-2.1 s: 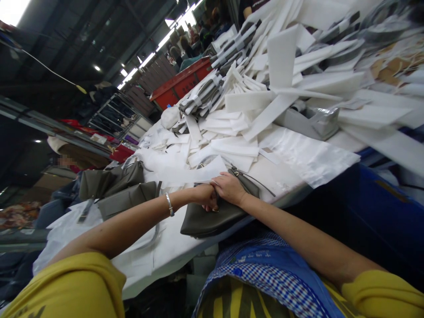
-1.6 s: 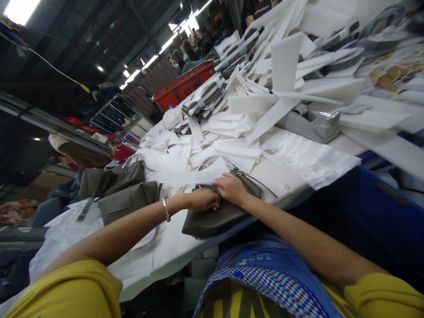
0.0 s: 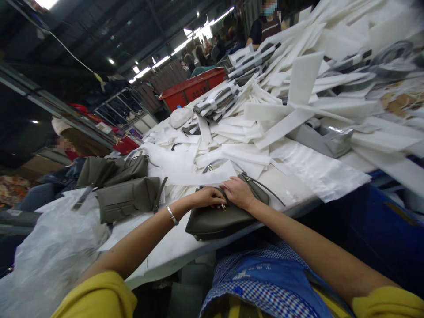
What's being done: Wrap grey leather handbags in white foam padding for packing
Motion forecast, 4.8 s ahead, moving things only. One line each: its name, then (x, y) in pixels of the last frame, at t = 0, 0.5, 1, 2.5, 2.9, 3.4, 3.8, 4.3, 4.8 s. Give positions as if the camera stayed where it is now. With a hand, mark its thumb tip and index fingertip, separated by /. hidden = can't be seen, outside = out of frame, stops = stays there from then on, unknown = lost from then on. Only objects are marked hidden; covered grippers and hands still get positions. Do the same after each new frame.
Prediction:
thin white foam sheet: (211, 176) (213, 175) (213, 175) (216, 180) (216, 180) (212, 181) (198, 179) stops
left hand: (227, 204)/(225, 207) (227, 210)/(223, 208) (211, 208)/(209, 211) (191, 238)/(194, 238) (202, 252)/(204, 254) (199, 245)/(197, 241) (202, 247)/(203, 245) (252, 241)/(251, 232) (261, 218)/(257, 212)

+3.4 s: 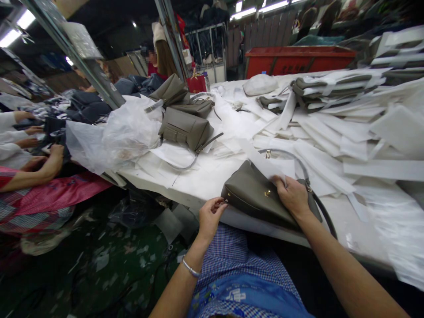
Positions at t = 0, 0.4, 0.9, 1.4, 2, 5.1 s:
grey leather handbag: (267, 196) (261, 194) (258, 196) (259, 194) (258, 195) hidden
thin white foam sheet: (270, 165) (258, 155) (257, 158) (260, 158) (260, 158) hidden
left hand: (227, 204)/(224, 199) (229, 207)/(228, 206) (286, 240)/(289, 233) (311, 232)/(302, 224) (311, 225)/(303, 222) (176, 222)/(178, 223)
right hand: (275, 177)/(278, 187) (275, 173)/(269, 179) stops

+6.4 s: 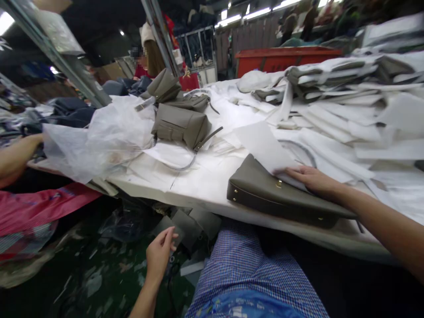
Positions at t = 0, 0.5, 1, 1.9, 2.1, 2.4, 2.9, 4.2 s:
grey leather handbag: (282, 194) (291, 192) (276, 187) (274, 187) (275, 186) (275, 189) (275, 187) (278, 182)
thin white foam sheet: (265, 148) (263, 145) (267, 175) (277, 173) (276, 172) (275, 174) (274, 176) (279, 175)
left hand: (172, 229)/(173, 227) (262, 212)/(286, 185) (253, 202)/(265, 194) (268, 209)/(270, 197) (271, 207)/(275, 193) (260, 196)/(271, 192) (257, 213)/(260, 197) (276, 188)/(277, 175)
right hand: (283, 169)/(273, 172) (287, 163)/(275, 166) (304, 201)/(287, 180) (303, 211)/(286, 184) (296, 211)/(282, 184) (303, 210)/(283, 184) (288, 186)/(288, 191) (277, 195)/(274, 177)

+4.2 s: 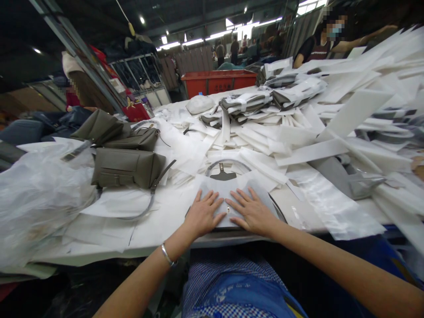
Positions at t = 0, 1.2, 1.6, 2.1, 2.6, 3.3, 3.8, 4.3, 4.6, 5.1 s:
grey leather handbag: (229, 207) (230, 200) (227, 193) (227, 192) (228, 196) (230, 203) (232, 202) (229, 204) stops
thin white foam sheet: (229, 200) (230, 198) (227, 192) (227, 193) (228, 196) (233, 204) (239, 203) (236, 207) stops
left hand: (228, 214)/(227, 200) (216, 207)/(221, 201) (221, 192)/(221, 184) (222, 192)/(216, 190) (220, 191)/(214, 195) (229, 218)/(231, 196) (230, 218)/(232, 197) (229, 219)/(229, 200) (230, 221)/(229, 204) (227, 231)/(235, 222)
right hand: (231, 219)/(227, 201) (254, 211)/(243, 205) (239, 188)/(236, 184) (238, 186)/(239, 190) (235, 182)/(242, 191) (237, 190)/(241, 190) (227, 172)/(227, 169) (232, 194)/(222, 193) (237, 205)/(224, 204) (233, 208)/(224, 208)

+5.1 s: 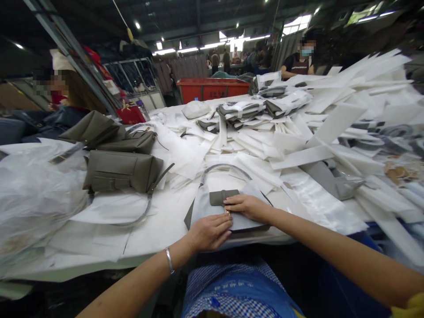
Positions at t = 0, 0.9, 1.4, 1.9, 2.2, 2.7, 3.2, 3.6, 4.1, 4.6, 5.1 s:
right hand: (233, 211)/(224, 211) (228, 213)/(227, 217) (229, 215)/(227, 217) (227, 214)/(227, 217) (227, 215)/(228, 218) (225, 215)/(226, 216) (228, 212)/(226, 214) (227, 212)/(226, 214) (228, 214)/(227, 215) (233, 210)/(224, 209) (230, 209)/(226, 217)

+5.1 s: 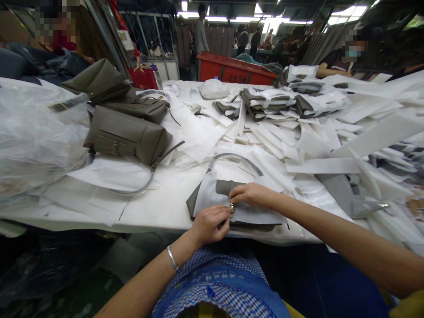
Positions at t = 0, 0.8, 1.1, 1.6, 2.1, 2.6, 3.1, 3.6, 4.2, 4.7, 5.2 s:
left hand: (228, 221)/(236, 218) (228, 220)/(235, 217) (228, 220)/(235, 218) (227, 220)/(236, 217) (228, 220)/(235, 217) (228, 220)/(236, 217) (228, 220)/(235, 217) (228, 224)/(236, 219) (234, 208)/(236, 199) (228, 206)/(234, 200) (228, 207)/(233, 200)
right hand: (237, 201)/(231, 208) (232, 203)/(229, 205) (237, 199)/(229, 203) (236, 199)/(228, 203) (231, 201)/(233, 202) (228, 200)/(230, 201) (230, 202)/(231, 204) (229, 208)/(228, 210) (239, 223)/(232, 222) (260, 262)/(257, 273) (286, 265)/(281, 269)

